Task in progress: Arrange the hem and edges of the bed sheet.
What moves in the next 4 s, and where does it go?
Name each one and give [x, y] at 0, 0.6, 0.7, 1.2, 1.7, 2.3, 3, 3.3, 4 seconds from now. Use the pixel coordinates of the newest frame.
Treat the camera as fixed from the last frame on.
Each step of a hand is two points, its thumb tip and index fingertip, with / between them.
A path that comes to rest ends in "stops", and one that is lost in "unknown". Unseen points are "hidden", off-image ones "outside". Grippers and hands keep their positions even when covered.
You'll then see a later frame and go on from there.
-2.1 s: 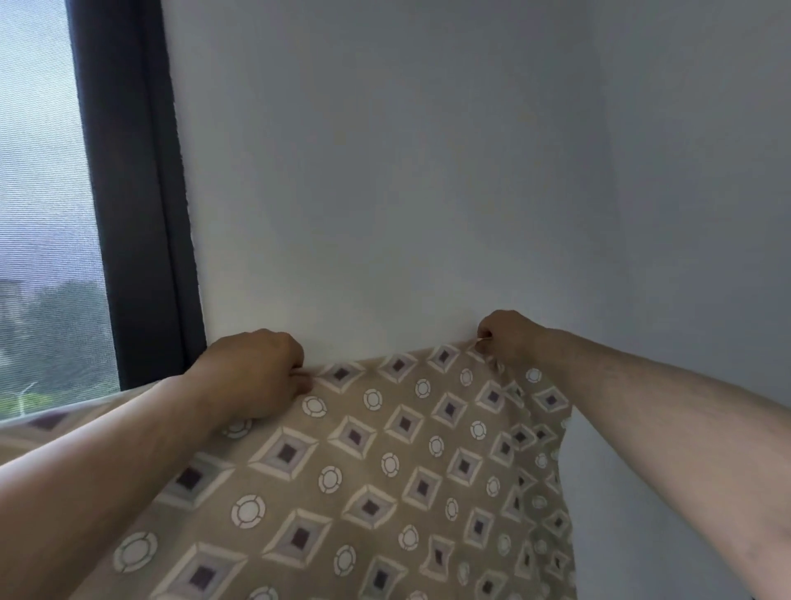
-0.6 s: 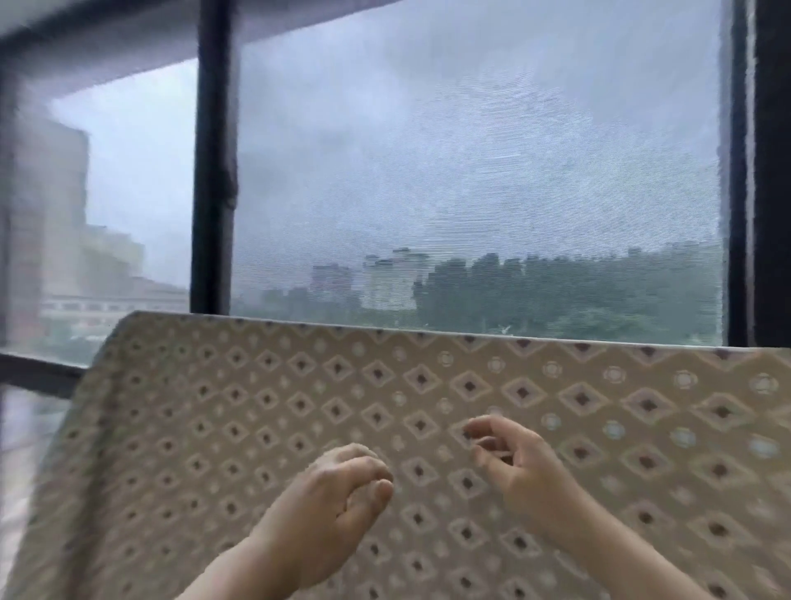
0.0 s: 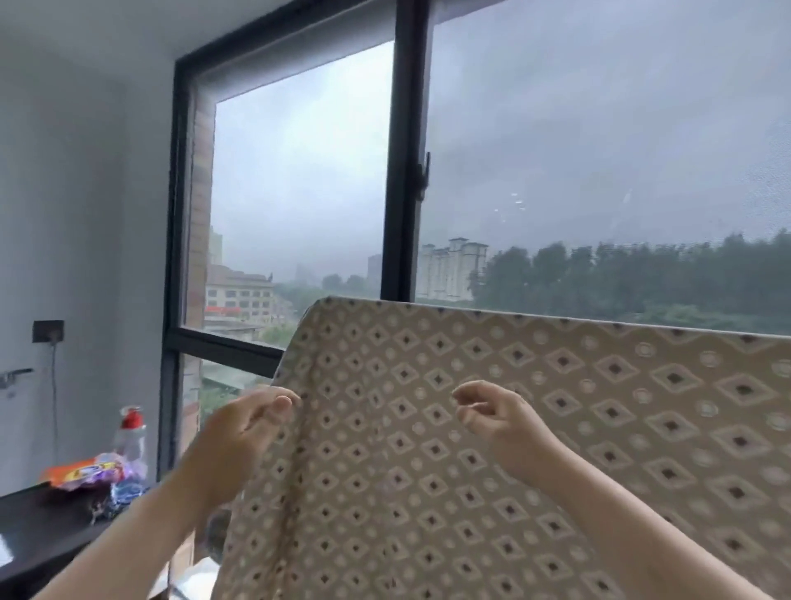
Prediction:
beige patterned bed sheet: [507, 464] [507, 464] [507, 464] [353, 364] [327, 367] [307, 372] [263, 353] [271, 357] [275, 344]
left hand: [288, 397]/[303, 401] [246, 343]/[255, 349] [260, 343]/[266, 347] [289, 369]/[291, 368] [286, 387]/[299, 396] [254, 339]/[248, 342] unknown
right hand: [456, 409]/[451, 399] [322, 348]/[320, 340] [318, 336]/[314, 327] [306, 307]/[300, 300] [292, 315]/[298, 313] [284, 323]/[295, 324] [254, 329]/[252, 325] [257, 330]/[254, 321] [285, 300]/[273, 303]

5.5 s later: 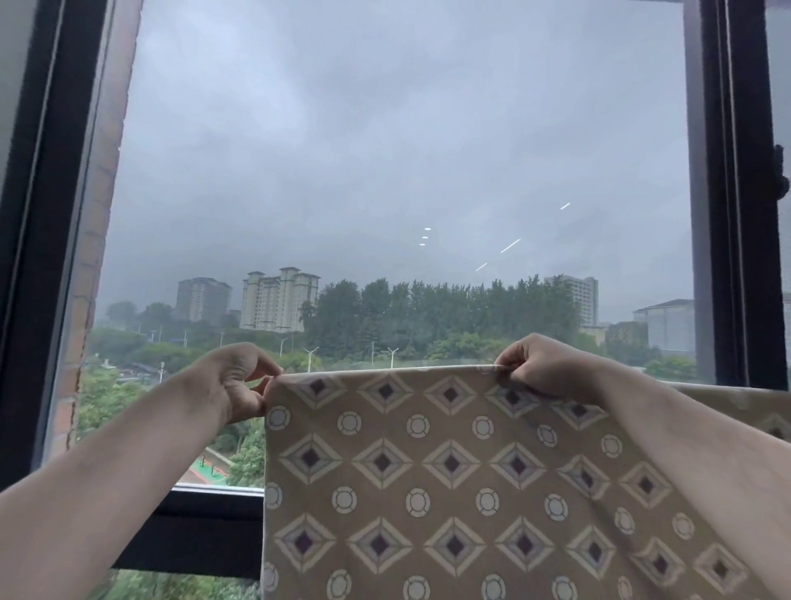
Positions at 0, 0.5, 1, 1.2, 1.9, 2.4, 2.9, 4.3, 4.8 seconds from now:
beige patterned bed sheet: [507, 495] [508, 495] [616, 533] [650, 571] [606, 580] [517, 522] [529, 512] [542, 541] [716, 541]
left hand: [282, 379]/[284, 365] [298, 486]/[305, 502] outside outside [354, 477]/[363, 486] [290, 374]/[290, 386] [284, 410]/[290, 399] [272, 417]/[263, 423] [378, 567]/[366, 563]
right hand: [515, 382]/[493, 389] [525, 379]/[493, 388] [522, 373]/[491, 385] [523, 373]/[490, 384] [540, 391]/[513, 404] [519, 383]/[500, 391] [527, 382]/[499, 385] [512, 400]/[519, 409] [524, 461]/[534, 467]

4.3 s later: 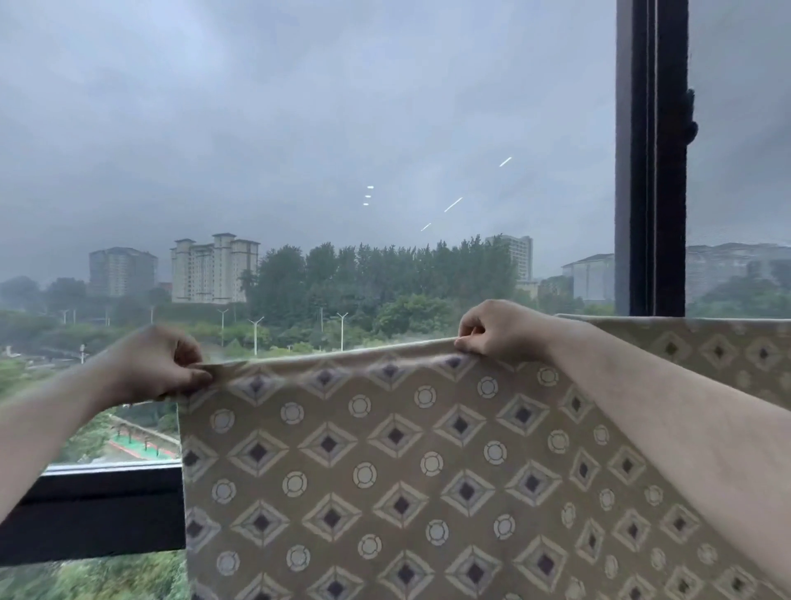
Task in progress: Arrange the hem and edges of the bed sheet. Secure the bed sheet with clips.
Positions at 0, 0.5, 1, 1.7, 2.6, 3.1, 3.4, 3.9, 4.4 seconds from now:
beige patterned bed sheet: [482, 470] [624, 450] [738, 402] stops
left hand: [200, 383]/[189, 389] [327, 516]/[315, 514] outside unknown
right hand: [453, 343]/[460, 352] [465, 400]/[475, 404] [515, 509]/[508, 514] outside outside outside outside outside outside

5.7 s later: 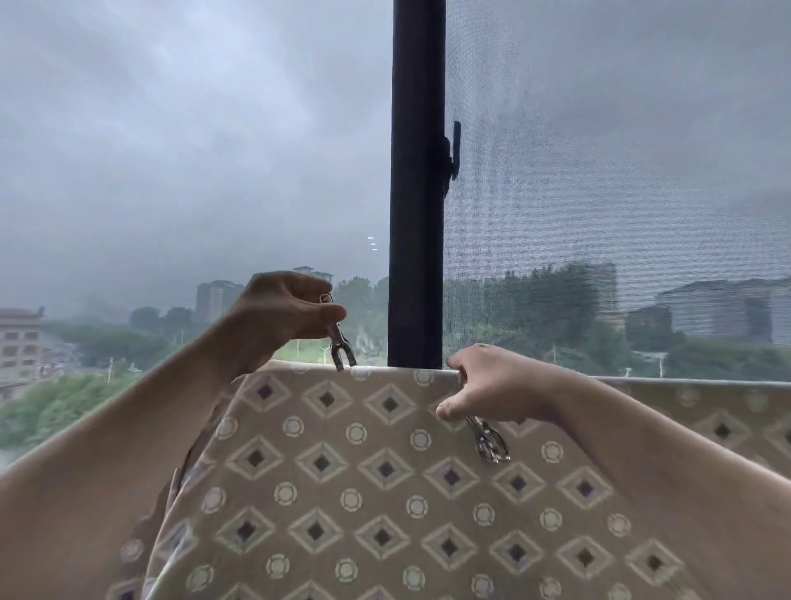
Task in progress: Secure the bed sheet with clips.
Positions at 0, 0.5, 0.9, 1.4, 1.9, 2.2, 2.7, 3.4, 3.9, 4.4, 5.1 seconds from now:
metal clothes clip: [337, 338] [348, 340] [347, 352] [342, 337] [344, 366] [346, 358] [347, 355] [347, 355] hidden hidden hidden
metal clothes clip: [484, 435] [480, 419] [488, 416] [481, 413] [485, 416] [487, 415] [476, 418] outside outside outside outside
left hand: [342, 316]/[337, 293] [347, 317]/[347, 300] [356, 322]/[349, 313] [342, 304]/[341, 297] [357, 337]/[357, 332] [361, 358]/[348, 335] [350, 377]/[321, 380] [663, 342]/[619, 323] outside outside outside
right hand: [439, 408]/[457, 400] [451, 406]/[442, 393] [451, 401]/[460, 396] [455, 381]/[453, 391] [461, 381]/[456, 391] [463, 382]/[461, 391] [456, 383]/[464, 395] outside outside outside outside

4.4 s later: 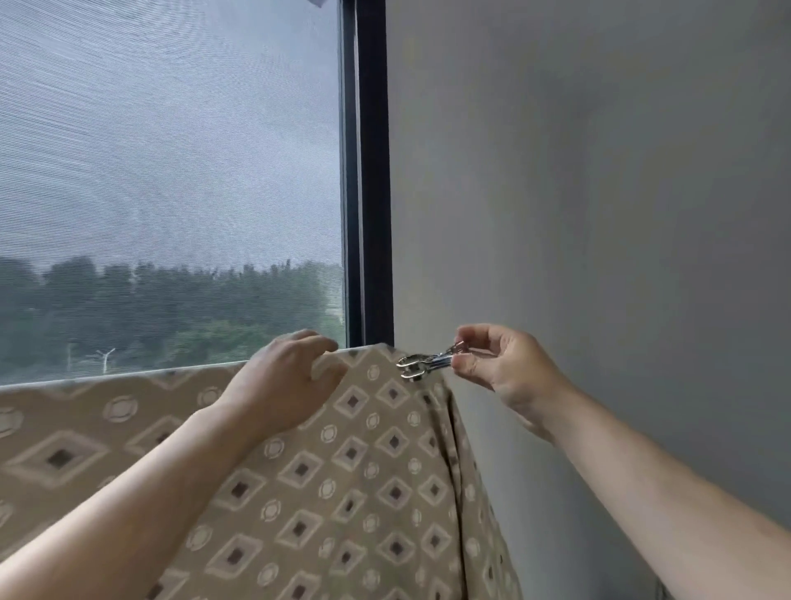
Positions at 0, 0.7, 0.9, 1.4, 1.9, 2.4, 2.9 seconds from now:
metal clothes clip: [430, 362] [394, 323] [399, 323] [407, 335] [395, 335] stops
left hand: [347, 360]/[339, 343] [322, 354]/[319, 362] [330, 355]/[328, 366] [348, 350]/[346, 358] [340, 346]/[331, 360] [324, 351]/[313, 352] [296, 364]/[259, 338]
right hand: [449, 365]/[454, 340] [390, 319]/[383, 295] [393, 314]/[380, 292] [389, 319]/[376, 309] [382, 287]/[376, 291] [376, 338]/[365, 319] [367, 338]/[360, 321]

